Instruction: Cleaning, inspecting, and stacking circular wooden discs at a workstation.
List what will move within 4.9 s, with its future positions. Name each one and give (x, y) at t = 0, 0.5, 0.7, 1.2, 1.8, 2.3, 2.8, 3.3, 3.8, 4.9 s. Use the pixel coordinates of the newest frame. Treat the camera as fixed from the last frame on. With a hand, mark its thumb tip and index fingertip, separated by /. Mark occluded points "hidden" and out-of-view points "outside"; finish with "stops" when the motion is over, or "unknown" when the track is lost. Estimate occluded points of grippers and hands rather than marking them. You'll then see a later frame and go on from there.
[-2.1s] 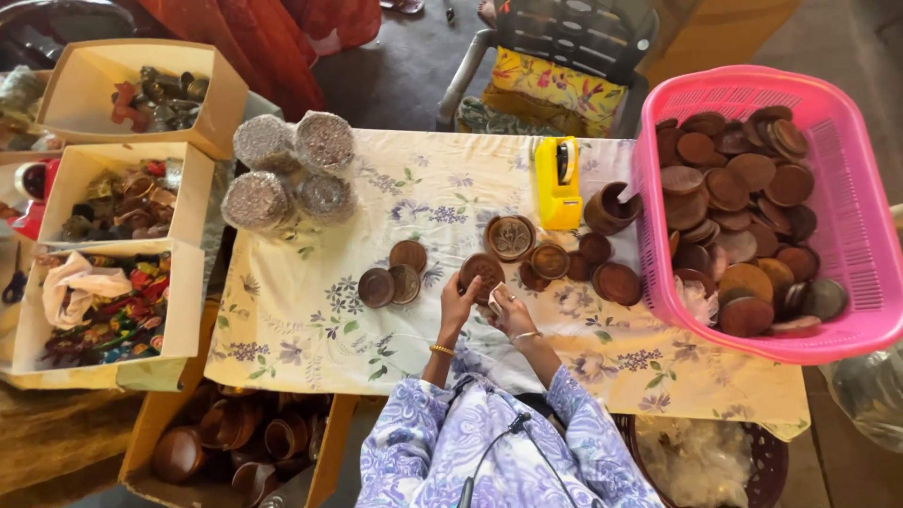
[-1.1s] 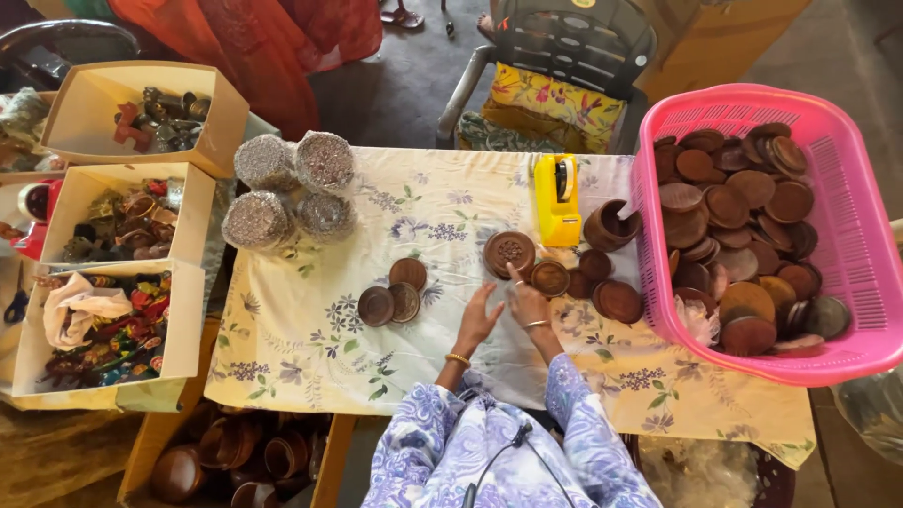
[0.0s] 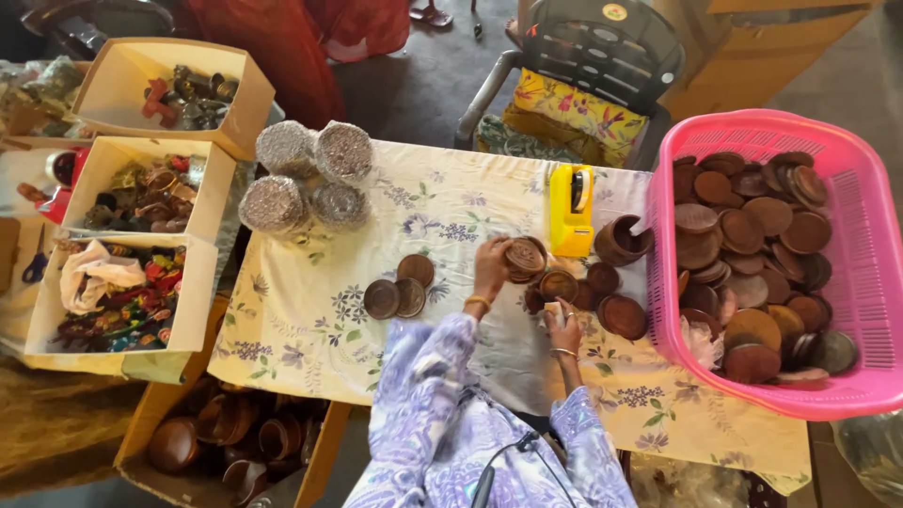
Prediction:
small piece of sandpaper: (553, 309) (538, 332) (548, 336) (519, 337) (510, 291) (510, 297) (503, 302) (504, 304) (507, 308) (501, 316)
carved wooden disc: (523, 255) (522, 306) (538, 303) (585, 293) stops
left hand: (513, 269)/(515, 238) (509, 325)/(519, 314) (511, 330)/(521, 312) (529, 354)/(523, 304) (492, 320)/(505, 299) (501, 321)/(508, 304) (490, 325)/(496, 308) (496, 330)/(501, 311) (496, 334)/(502, 315) (494, 344)/(497, 326)
right hand: (545, 312)/(554, 297) (559, 304)/(527, 306) (553, 312)/(546, 313) (524, 328)/(512, 333) (715, 264)/(723, 252) (704, 237)/(714, 224) (729, 237)/(749, 236) (714, 239)/(737, 229) (714, 237)/(744, 210) (690, 230)/(702, 202)

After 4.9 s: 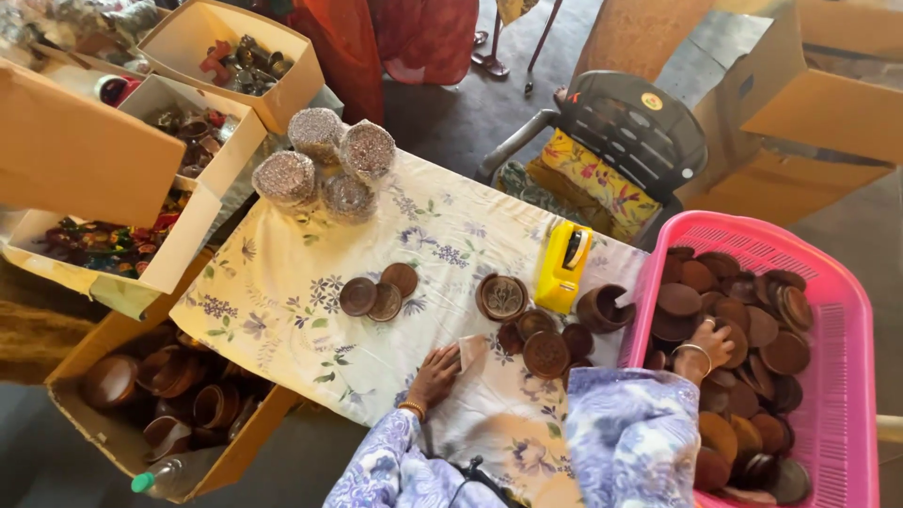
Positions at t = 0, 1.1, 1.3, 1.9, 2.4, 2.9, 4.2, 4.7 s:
carved wooden disc: (546, 354) (546, 354) (546, 354) (546, 354) (546, 354) (546, 354) (538, 353) (571, 371)
dark brown wooden disc: (727, 343) (514, 292) (514, 292) (510, 293) (512, 297) (601, 389) stops
right hand: (675, 322)/(693, 299) (520, 319)/(533, 316) (514, 323)/(529, 316) (501, 317)/(514, 295) (506, 310)/(513, 297) (582, 376)/(591, 367) (514, 369)/(552, 334) (540, 375)/(588, 350)

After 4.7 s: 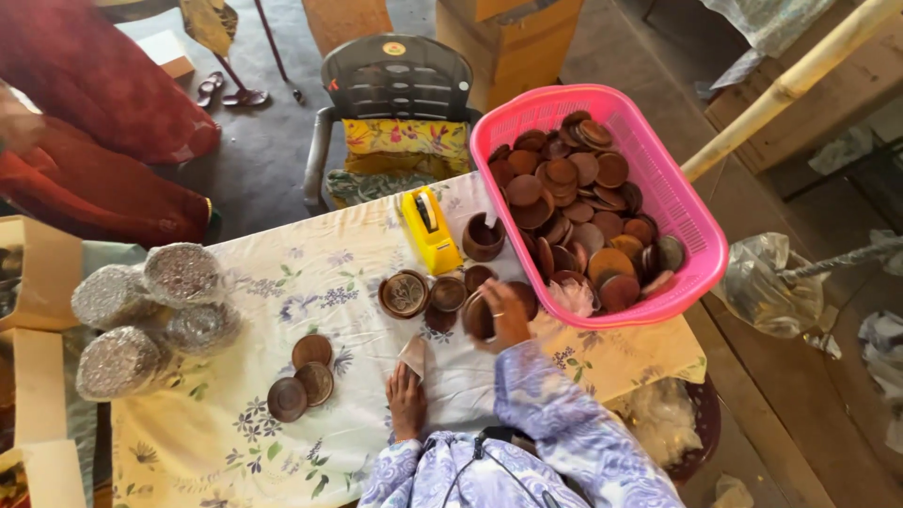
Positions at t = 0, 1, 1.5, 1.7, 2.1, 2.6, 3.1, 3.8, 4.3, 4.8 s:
reddish-brown wooden disc: hidden hidden (558, 231) (428, 298) (409, 289) (408, 290) (400, 293) (400, 293) (400, 293) hidden
brown wooden disc: hidden hidden hidden hidden hidden hidden hidden hidden (417, 309) (409, 287)
right hand: (469, 333)/(482, 286) (530, 240)/(535, 232) (551, 224)/(551, 219) (451, 300)/(444, 290) (426, 311)/(414, 299) (416, 310)/(414, 307) (529, 285)/(525, 279) (569, 239)/(580, 232) (428, 313)/(423, 303) (425, 306)/(415, 289)

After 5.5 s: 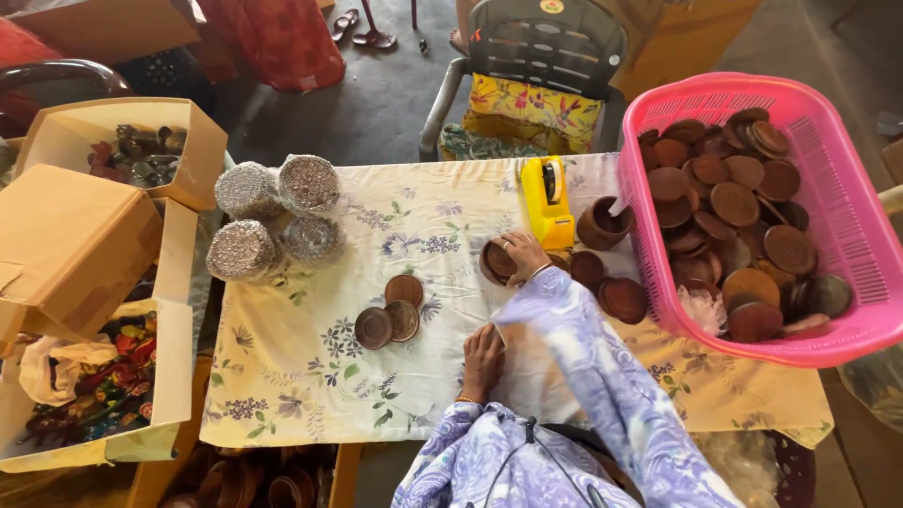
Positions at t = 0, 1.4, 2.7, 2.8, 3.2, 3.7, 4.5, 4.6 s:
small piece of sandpaper: (505, 329) hidden (501, 313) (507, 322) (571, 378) (595, 394) (549, 343) (555, 343)
reddish-brown wooden disc: hidden (500, 260) (513, 311) (510, 312) (504, 321) stops
brown wooden disc: (501, 257) (560, 269) stops
left hand: (502, 352)/(501, 330) (501, 353)/(499, 329) (500, 340)/(500, 333) (517, 349)/(509, 326) (509, 280)/(507, 258) (521, 275)/(520, 230) (519, 290)/(501, 243) (519, 301)/(508, 256)
right hand: (509, 285)/(493, 237) (504, 282)/(499, 237) (486, 336)/(503, 285) (496, 326)/(492, 304) (565, 390)/(583, 374) (589, 400)/(599, 391) (556, 335)/(546, 334) (569, 332)/(554, 327)

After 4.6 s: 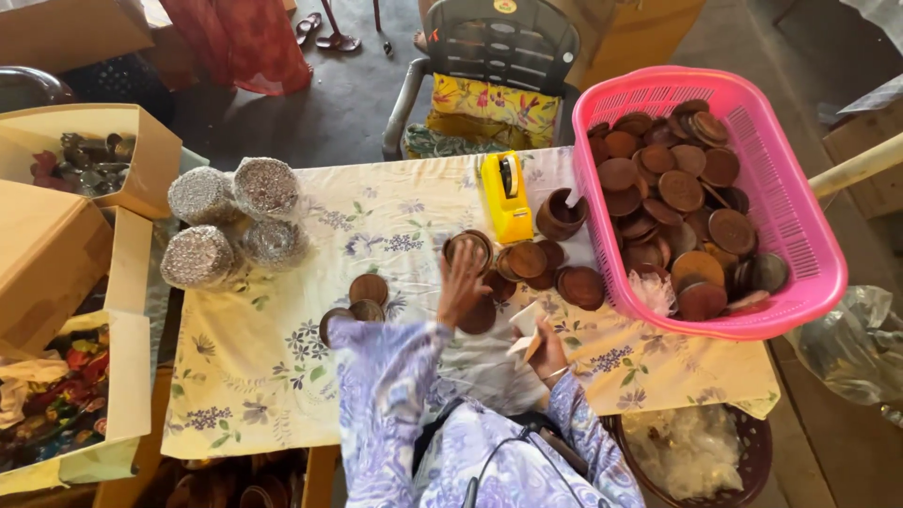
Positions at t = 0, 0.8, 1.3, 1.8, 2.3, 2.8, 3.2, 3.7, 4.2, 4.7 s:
small piece of sandpaper: (526, 330) (455, 259) (457, 261) (450, 287) (443, 290) (438, 308) (434, 305) (460, 293) (450, 313) (447, 302)
reddish-brown wooden disc: (477, 315) (466, 318) (464, 316) (455, 274) (443, 280) (447, 284) (447, 282) (450, 292) (473, 296) (464, 293)
left hand: (490, 291)/(477, 246) (482, 331)/(464, 297) (482, 330)/(469, 300) (442, 269)/(467, 266) (410, 287)/(450, 266) (408, 287)/(448, 269) (402, 289)/(444, 266) (412, 287)/(454, 277) (429, 289)/(464, 284) (415, 293)/(454, 281)
right hand: (539, 319)/(525, 315) (456, 288)/(455, 262) (461, 268)/(469, 256) (454, 298)/(456, 280) (445, 313)/(452, 272) (442, 319)/(430, 292) (440, 314)/(429, 289) (448, 317)/(445, 287) (447, 316)/(442, 289) (443, 316)/(431, 294)

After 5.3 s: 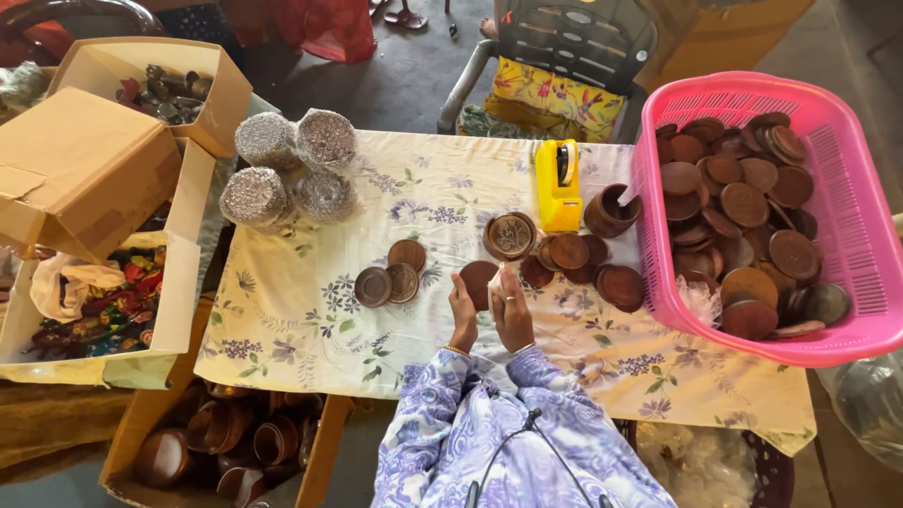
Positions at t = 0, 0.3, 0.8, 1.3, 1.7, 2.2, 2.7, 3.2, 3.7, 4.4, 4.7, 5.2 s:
small piece of sandpaper: (504, 278) (487, 284) (492, 285) (496, 286) (500, 286) (496, 288) (513, 305) (491, 291) (493, 296) (510, 281) (527, 288) (505, 279)
reddish-brown wooden disc: (480, 284) (498, 288) (502, 291) (503, 290) (507, 319) (507, 300) (506, 280) (504, 293) (503, 293) (497, 293) (505, 283) (496, 298)
left hand: (452, 273)/(478, 280) (473, 275)/(492, 303) (475, 279)/(496, 285) (471, 281)/(493, 284) (500, 289)/(500, 303) (510, 317)/(514, 300) (506, 289)/(499, 272) (493, 308)/(496, 304) (495, 309)/(496, 304) (500, 303)/(499, 288) (503, 290)/(497, 280) (495, 310)/(497, 289)
right hand: (496, 291)/(507, 267) (485, 299)/(484, 275) (489, 299)/(485, 273) (484, 304)/(474, 275) (501, 286)/(499, 275) (502, 285)/(497, 273) (526, 286)/(514, 283) (492, 294)/(487, 278) (493, 295)/(486, 278) (506, 285)/(504, 266) (517, 290)/(519, 280) (502, 285)/(499, 267)

